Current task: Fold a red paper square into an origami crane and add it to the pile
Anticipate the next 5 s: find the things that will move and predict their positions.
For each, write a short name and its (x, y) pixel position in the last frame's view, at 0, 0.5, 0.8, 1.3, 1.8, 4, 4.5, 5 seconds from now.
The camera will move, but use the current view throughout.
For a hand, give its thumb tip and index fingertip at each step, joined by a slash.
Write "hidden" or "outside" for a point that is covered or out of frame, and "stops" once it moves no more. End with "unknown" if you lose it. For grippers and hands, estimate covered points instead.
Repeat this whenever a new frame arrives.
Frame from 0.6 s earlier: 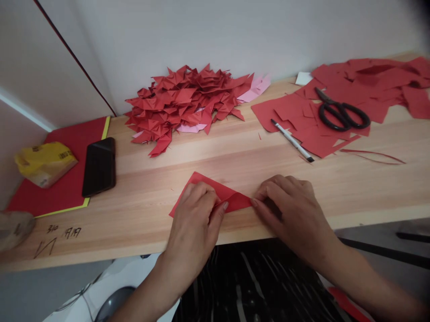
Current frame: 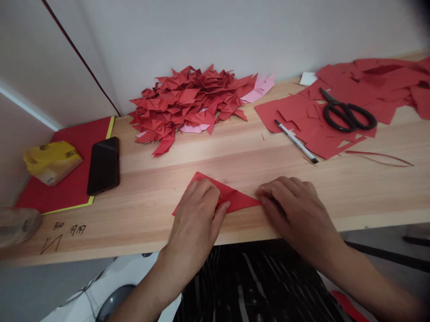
folded red paper: (218, 192) (220, 195) (204, 200) (204, 197) (206, 201) (208, 194) (210, 130) (170, 118)
black scissors: (345, 114) (345, 114) (345, 114) (345, 114) (345, 114) hidden (257, 97) (239, 150)
left hand: (224, 201)/(218, 212) (218, 200)/(215, 205) (259, 244)/(259, 206) (259, 255)/(232, 200) (249, 276)/(213, 217) (226, 242)/(231, 247) (215, 141)/(217, 146) (173, 125)/(187, 129)
right hand: (264, 195)/(260, 198) (257, 225)/(239, 211) (261, 232)/(238, 216) stops

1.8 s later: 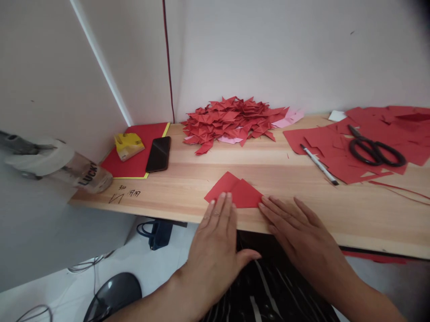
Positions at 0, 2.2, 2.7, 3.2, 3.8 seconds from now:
folded red paper: (234, 191) (245, 176) (249, 139) (223, 126) (233, 131)
black scissors: (372, 149) hidden (289, 121) (269, 156) (266, 158)
left hand: (262, 256)/(238, 205) (254, 205)/(254, 218) (253, 145)/(251, 152) (226, 130)/(232, 135) (236, 138)/(240, 142)

